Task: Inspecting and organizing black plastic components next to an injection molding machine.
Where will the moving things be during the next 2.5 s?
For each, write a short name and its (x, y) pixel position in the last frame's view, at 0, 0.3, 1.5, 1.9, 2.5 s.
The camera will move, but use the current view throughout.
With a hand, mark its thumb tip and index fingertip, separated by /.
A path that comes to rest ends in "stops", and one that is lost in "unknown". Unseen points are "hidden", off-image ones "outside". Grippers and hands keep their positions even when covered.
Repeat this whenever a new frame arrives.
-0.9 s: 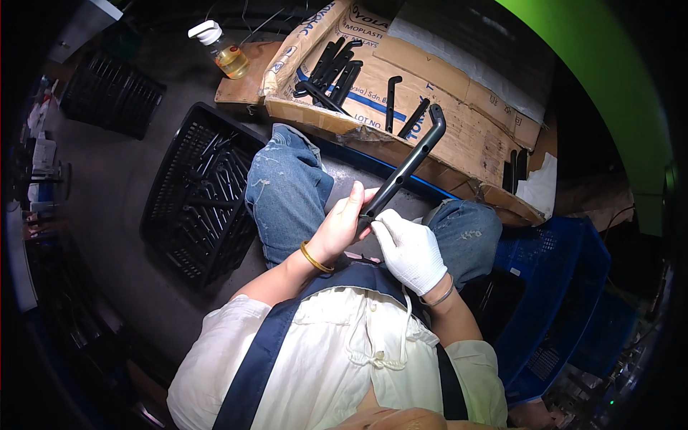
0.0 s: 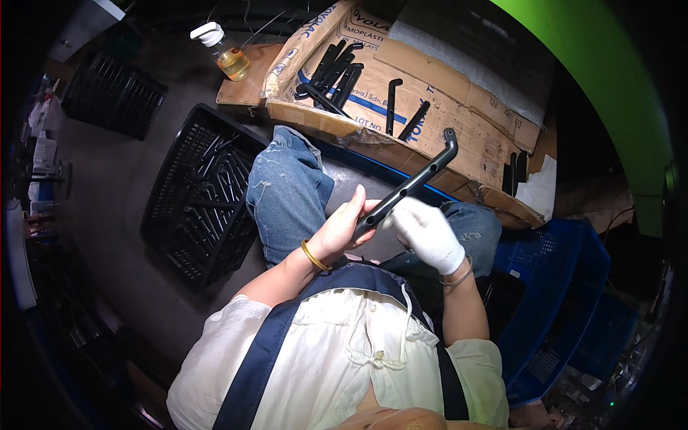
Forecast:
black plastic handle with bent end: (409, 186) (415, 202) (379, 207) (377, 204) (389, 187)
left hand: (361, 187)/(393, 210) (373, 240)/(382, 211) (379, 210)/(389, 201) (376, 207)/(382, 200) (372, 192)/(375, 174)
right hand: (398, 212)/(392, 209) (446, 167)/(453, 159) (393, 218)/(393, 216) (388, 217)/(391, 216) (382, 198)/(387, 180)

